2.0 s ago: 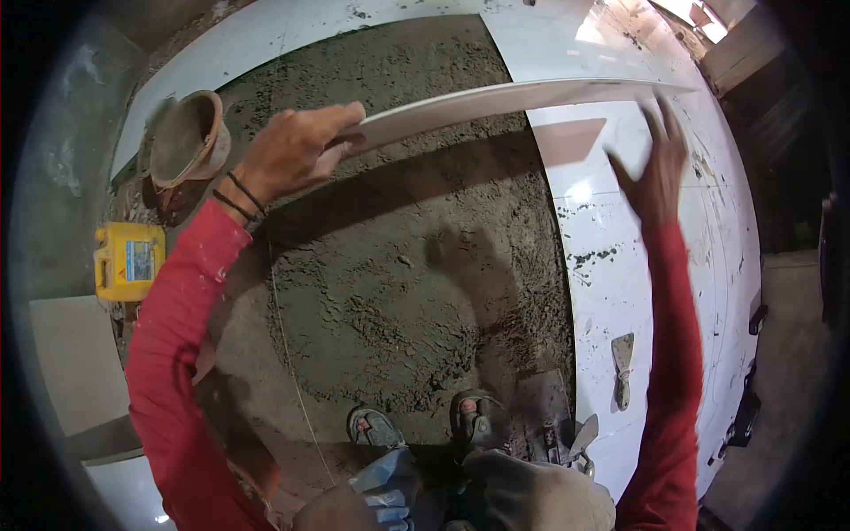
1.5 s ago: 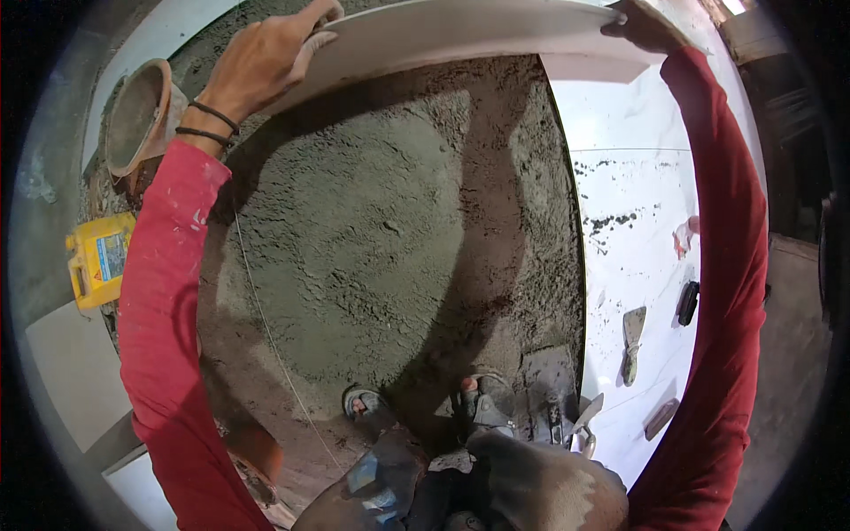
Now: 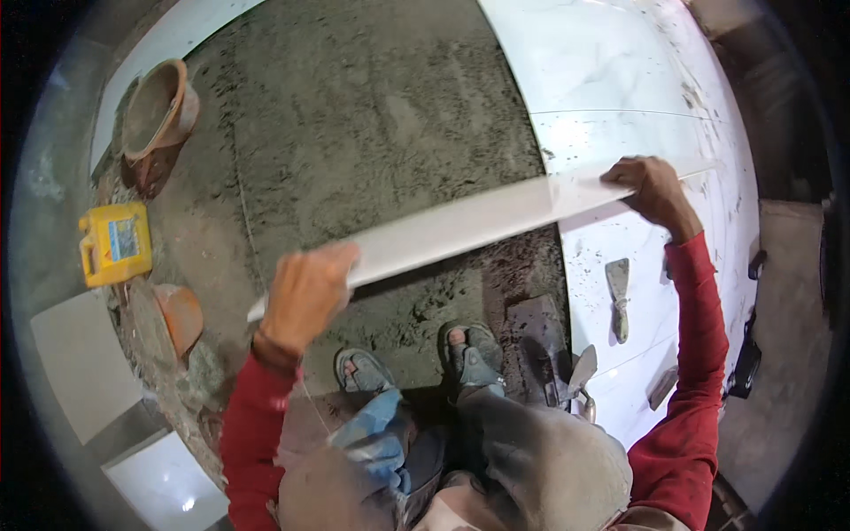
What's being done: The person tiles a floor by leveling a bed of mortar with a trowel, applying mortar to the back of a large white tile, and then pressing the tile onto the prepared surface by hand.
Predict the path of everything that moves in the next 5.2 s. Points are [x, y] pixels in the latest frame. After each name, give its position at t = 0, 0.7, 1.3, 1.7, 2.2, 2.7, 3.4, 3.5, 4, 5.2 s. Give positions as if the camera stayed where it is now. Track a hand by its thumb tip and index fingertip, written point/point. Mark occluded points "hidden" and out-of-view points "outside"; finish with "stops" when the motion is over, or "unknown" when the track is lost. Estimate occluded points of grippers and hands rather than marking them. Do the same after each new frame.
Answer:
long narrow white tile strip: [471, 223] [449, 103] [427, 212] [426, 193] [410, 104] [387, 179] [357, 79] [357, 123] [382, 225] [455, 269]
left hand: [347, 278]/[351, 259] [312, 137]/[310, 128] [318, 249]/[327, 230] [303, 234]/[315, 222] [278, 152]/[285, 140] [270, 217]/[272, 197] [237, 124]/[245, 105] [240, 165]/[249, 156] [256, 275]/[265, 242] [288, 305]/[301, 289]
right hand: [618, 191]/[613, 181] [574, 97]/[571, 88] [608, 170]/[598, 160] [599, 168]/[585, 154] [562, 96]/[557, 86] [582, 157]/[576, 143] [537, 62]/[544, 57] [552, 100]/[549, 92] [590, 183]/[573, 170] [618, 235]/[608, 226]

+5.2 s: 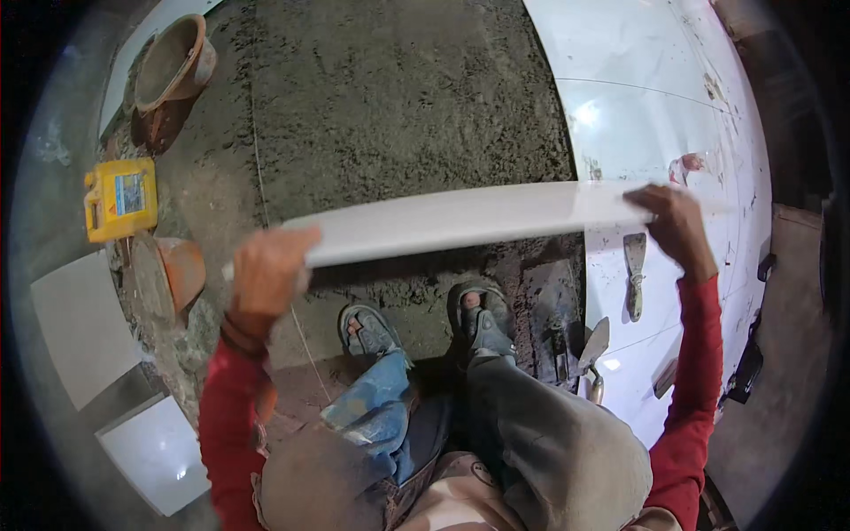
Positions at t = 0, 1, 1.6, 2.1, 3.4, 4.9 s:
long narrow white tile strip: [471, 218] [455, 178] [436, 95] [444, 223] [467, 131] outside
left hand: [292, 251]/[308, 233] [294, 213]/[285, 190] [253, 152]/[250, 118] [274, 286]/[298, 248] [286, 146]/[332, 118] [414, 323]/[413, 308]
right hand: [635, 203]/[626, 192] [606, 150]/[605, 123] [615, 90]/[614, 69] [638, 195]/[616, 179] [668, 225]/[678, 206] outside

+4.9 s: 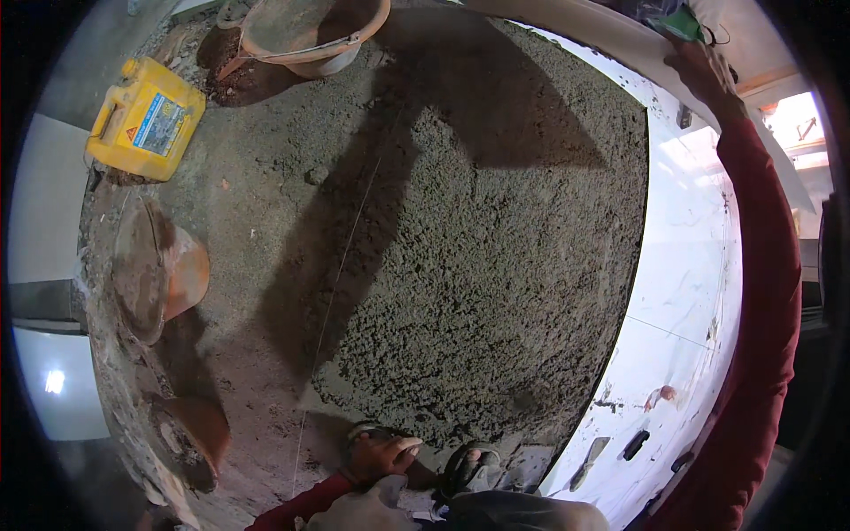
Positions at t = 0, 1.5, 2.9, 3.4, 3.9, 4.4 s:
long narrow white tile strip: [637, 46] [631, 498] [582, 504] [601, 480] stops
pointed trowel with wooden handle: [534, 503] [534, 503] [534, 503] [538, 497] [667, 209] [499, 20]
left hand: [415, 453]/[419, 441] [420, 415]/[426, 403] [404, 405]/[412, 398] [310, 171]/[302, 159] [326, 140]/[301, 123] [329, 140]/[305, 123]
right hand: [670, 58]/[662, 30] outside outside [529, 508]/[543, 502] [668, 294]/[676, 279] [536, 1]/outside

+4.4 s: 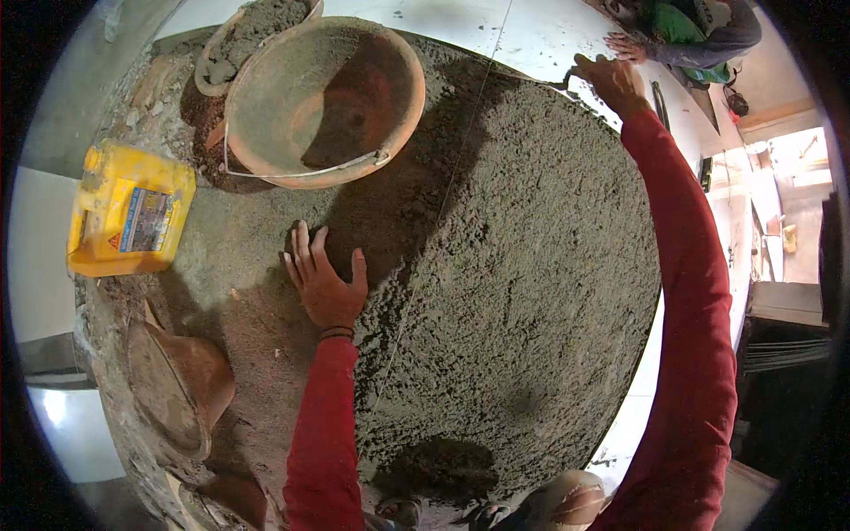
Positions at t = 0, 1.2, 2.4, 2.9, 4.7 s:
pointed trowel with wooden handle: [534, 78] [685, 200] [598, 513] hidden hidden
left hand: [350, 249]/[319, 228] [336, 248]/[310, 225] [332, 240]/[303, 217] outside unknown
right hand: [581, 64]/[579, 59] [703, 202]/[709, 205] outside outside/[484, 530] [152, 518]/[161, 508]

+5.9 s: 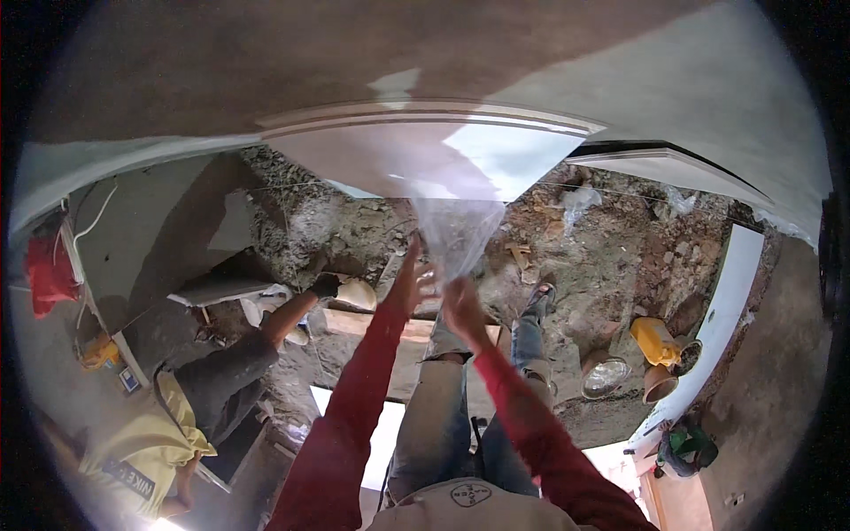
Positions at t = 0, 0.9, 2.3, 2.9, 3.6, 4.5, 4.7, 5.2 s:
clear plastic film: [456, 232] [629, 296] [637, 282] stops
large square white tile: [432, 159] [432, 159] [419, 178] [424, 280] [436, 296] [458, 395] [457, 424] [467, 417]
left hand: [415, 247]/[428, 253] [354, 198]/[346, 184] [265, 194]/[253, 189] [295, 309]/[299, 306] [301, 290]/[298, 304] [307, 337]/[296, 329] [328, 383]/[303, 358] [570, 346]/[561, 285]
right hand: [444, 291]/[448, 288] [640, 313]/[645, 306] [561, 194]/[572, 193] [524, 326]/[529, 321] [526, 291]/[523, 312] [545, 431]/[531, 430] [531, 466]/[518, 459] [495, 482]/[479, 470]

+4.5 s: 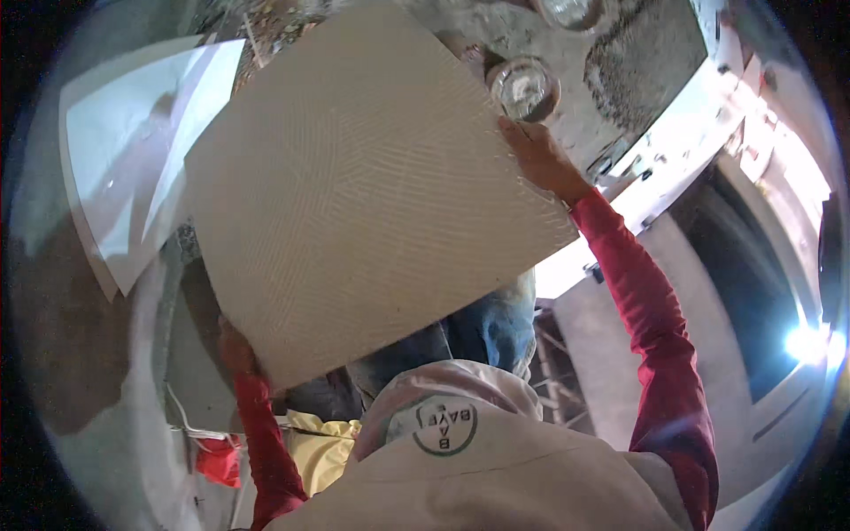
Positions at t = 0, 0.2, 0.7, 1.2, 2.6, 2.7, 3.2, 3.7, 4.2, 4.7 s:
large square white tile: [372, 199] [419, 228] [432, 222] [422, 236] [629, 411] [647, 403] [682, 248] [676, 157] [690, 119] [665, 117]
left hand: [226, 317]/[236, 313] [204, 351]/[206, 344] [67, 271]/[64, 241] [115, 126]/[96, 161] unknown
right hand: [499, 124]/[498, 138] [557, 182]/[543, 183] [551, 235]/[520, 234] [502, 308]/[489, 317] [591, 407]/[584, 396] [603, 419]/[595, 401] [624, 388]/[625, 368] [640, 267]/[633, 254] [687, 192]/[670, 192] [675, 178]/[660, 188]

